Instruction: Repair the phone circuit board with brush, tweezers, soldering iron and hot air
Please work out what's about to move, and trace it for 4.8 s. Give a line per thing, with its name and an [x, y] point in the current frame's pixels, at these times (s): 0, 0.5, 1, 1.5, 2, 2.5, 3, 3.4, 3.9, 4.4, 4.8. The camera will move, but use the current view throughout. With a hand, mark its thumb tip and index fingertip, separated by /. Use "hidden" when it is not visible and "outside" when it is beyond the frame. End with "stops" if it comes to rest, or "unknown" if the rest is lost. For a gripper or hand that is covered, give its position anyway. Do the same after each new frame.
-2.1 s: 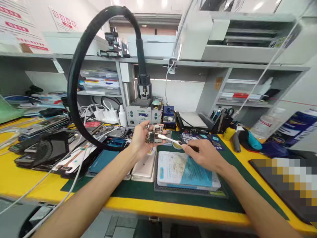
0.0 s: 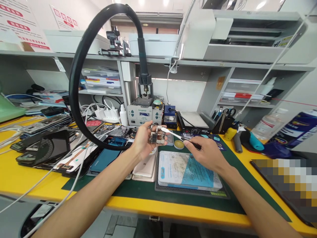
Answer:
phone circuit board: [157, 136] [157, 136] [158, 136] [157, 134] [161, 140] [164, 141] [165, 141] [164, 141] [163, 140] stops
white toothbrush with black handle: [181, 138] [181, 138] [183, 136] [184, 136] [181, 139] [180, 140] [179, 139] [179, 140] [177, 142] stops
left hand: [153, 122]/[165, 126] [154, 123]/[163, 127] [155, 123]/[157, 131] [153, 122]/[155, 129] [158, 125]/[161, 133] [161, 126]/[175, 130] [158, 123]/[177, 130] [156, 120]/[176, 129] [155, 119]/[175, 129] [153, 119]/[175, 128] [152, 118]/[173, 126]
right hand: [185, 142]/[190, 151] [185, 142]/[191, 151] [185, 140]/[192, 152] [187, 139]/[190, 150] [184, 143]/[196, 154] [183, 143]/[195, 154] [182, 143]/[186, 154] [181, 145]/[188, 157] [180, 147]/[190, 158] stops

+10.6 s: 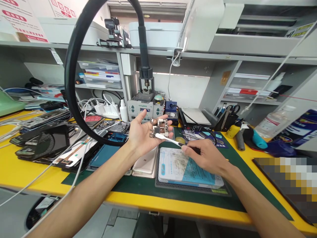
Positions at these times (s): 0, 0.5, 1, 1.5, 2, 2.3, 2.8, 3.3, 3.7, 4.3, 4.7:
phone circuit board: [160, 129] [160, 128] [160, 129] [162, 130] [163, 130] [163, 131] [162, 131] [163, 132] [164, 135] stops
white toothbrush with black handle: [178, 143] [180, 141] [180, 141] [180, 141] [181, 139] stops
left hand: [148, 111]/[168, 115] [148, 111]/[167, 115] [150, 111]/[169, 116] [152, 112]/[170, 117] [153, 112]/[171, 117] [154, 112]/[172, 118] [155, 113]/[173, 119] [155, 113]/[172, 119] [158, 115]/[176, 122] stops
right hand: [182, 147]/[196, 156] [184, 144]/[198, 155] [184, 145]/[198, 155] [184, 144]/[198, 155] [184, 143]/[198, 154] stops

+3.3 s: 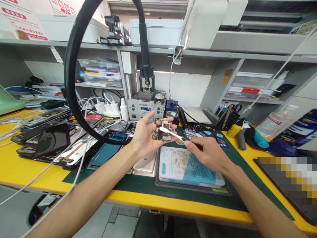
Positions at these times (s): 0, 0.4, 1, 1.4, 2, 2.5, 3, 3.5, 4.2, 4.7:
left hand: [156, 112]/[173, 118] [159, 114]/[177, 121] [160, 115]/[178, 122] [159, 115]/[177, 121] [159, 115]/[176, 122] [160, 116]/[175, 123] [167, 122]/[171, 122] unknown
right hand: [185, 142]/[198, 153] [185, 141]/[199, 153] [186, 141]/[198, 152] [186, 140]/[199, 152] [185, 140]/[197, 152] [186, 139]/[195, 151] [185, 138]/[192, 150] [186, 139]/[197, 151] [185, 139]/[192, 153] [184, 139]/[191, 153]

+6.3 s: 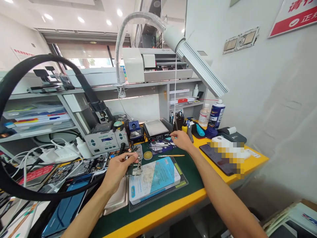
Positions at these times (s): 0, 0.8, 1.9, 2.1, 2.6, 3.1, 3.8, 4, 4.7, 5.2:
phone circuit board: [135, 167] [146, 174] stops
metal tweezers: hidden hidden hidden [162, 145] [171, 135] [165, 127] [150, 149] [149, 149] [139, 155] [138, 156]
left hand: [139, 155]/[137, 157] [143, 170]/[143, 162] [128, 160]/[132, 168] [128, 164]/[134, 171] [135, 168]/[138, 168] [143, 183]/[143, 166] [142, 171]/[143, 164] [140, 164]/[143, 163] [138, 165]/[139, 166] [136, 168]/[139, 165]

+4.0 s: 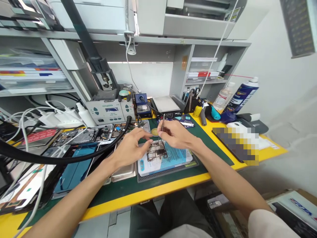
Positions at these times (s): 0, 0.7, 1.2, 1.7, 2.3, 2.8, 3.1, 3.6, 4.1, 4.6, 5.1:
metal tweezers: [162, 126] [151, 130] [150, 132] [147, 136] [150, 145] [148, 143] stops
gold-handled precision knife: [185, 137] [185, 137] [185, 137] [185, 137] [185, 137] [182, 136] [185, 135] [194, 126] [166, 127] [164, 131] [165, 130]
left hand: [151, 141]/[153, 139] [149, 141]/[149, 142] [147, 145]/[150, 142] [145, 129]/[149, 123] [147, 131]/[150, 124] [146, 132]/[149, 123] [145, 132]/[148, 123] [146, 132]/[148, 123] [144, 131]/[147, 122] [145, 133]/[147, 123] [145, 134]/[146, 120]
right hand: [160, 134]/[160, 135] [147, 136]/[150, 139] [147, 139]/[146, 140] [146, 142]/[149, 144] [175, 115]/[172, 122] [193, 140]/[191, 140] [195, 136]/[194, 136] [189, 129]/[193, 133] [156, 130]/[161, 135] [154, 134]/[157, 138] [154, 135]/[157, 139]

